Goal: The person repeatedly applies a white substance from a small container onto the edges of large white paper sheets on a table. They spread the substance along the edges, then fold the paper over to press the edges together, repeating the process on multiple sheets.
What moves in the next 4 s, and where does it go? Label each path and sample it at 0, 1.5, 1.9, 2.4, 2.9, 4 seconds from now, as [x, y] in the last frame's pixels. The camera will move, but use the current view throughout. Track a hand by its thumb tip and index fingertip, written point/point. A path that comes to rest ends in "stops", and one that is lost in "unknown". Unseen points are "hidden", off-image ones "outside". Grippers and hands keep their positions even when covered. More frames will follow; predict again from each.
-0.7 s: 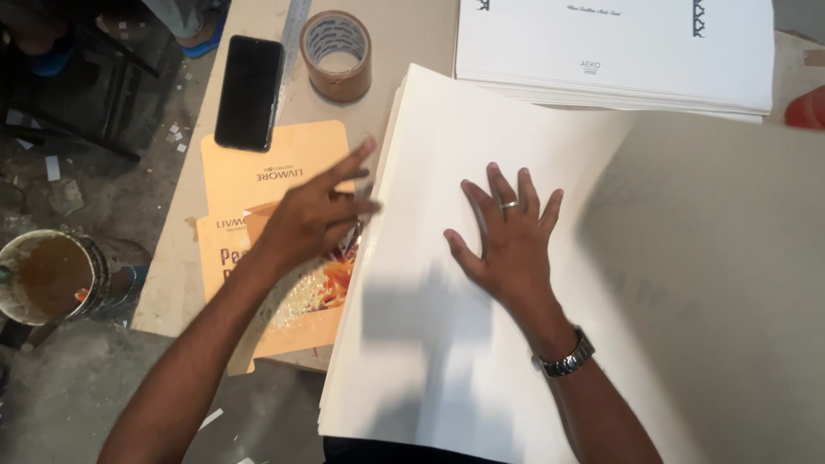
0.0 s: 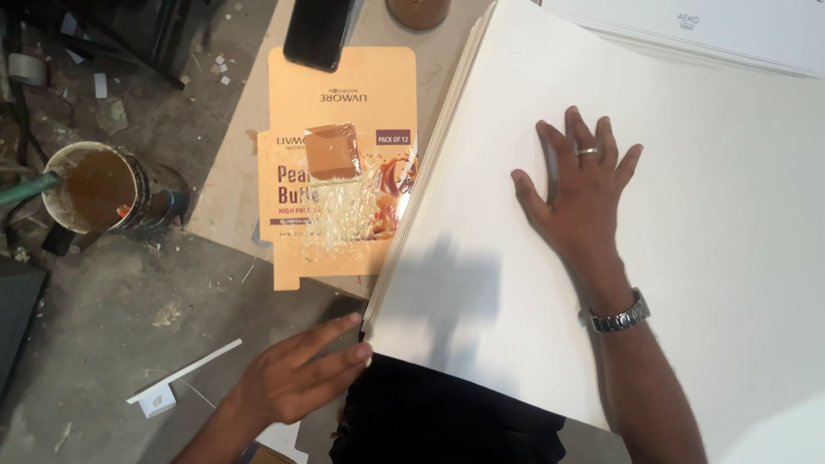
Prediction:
large white paper sheet printed AMBER on one side: [632, 245] [613, 202] outside outside outside outside
left hand: [355, 365]/[362, 357] [512, 421]/[543, 395] [489, 331]/[505, 274] [486, 327]/[485, 284] [481, 312]/[483, 284] [328, 230]/[307, 192]
right hand: [515, 177]/[543, 128] [587, 349]/[570, 295] [685, 62]/[680, 35] [616, 10]/[626, 3] [609, 11]/[619, 0] [519, 184]/[531, 143]

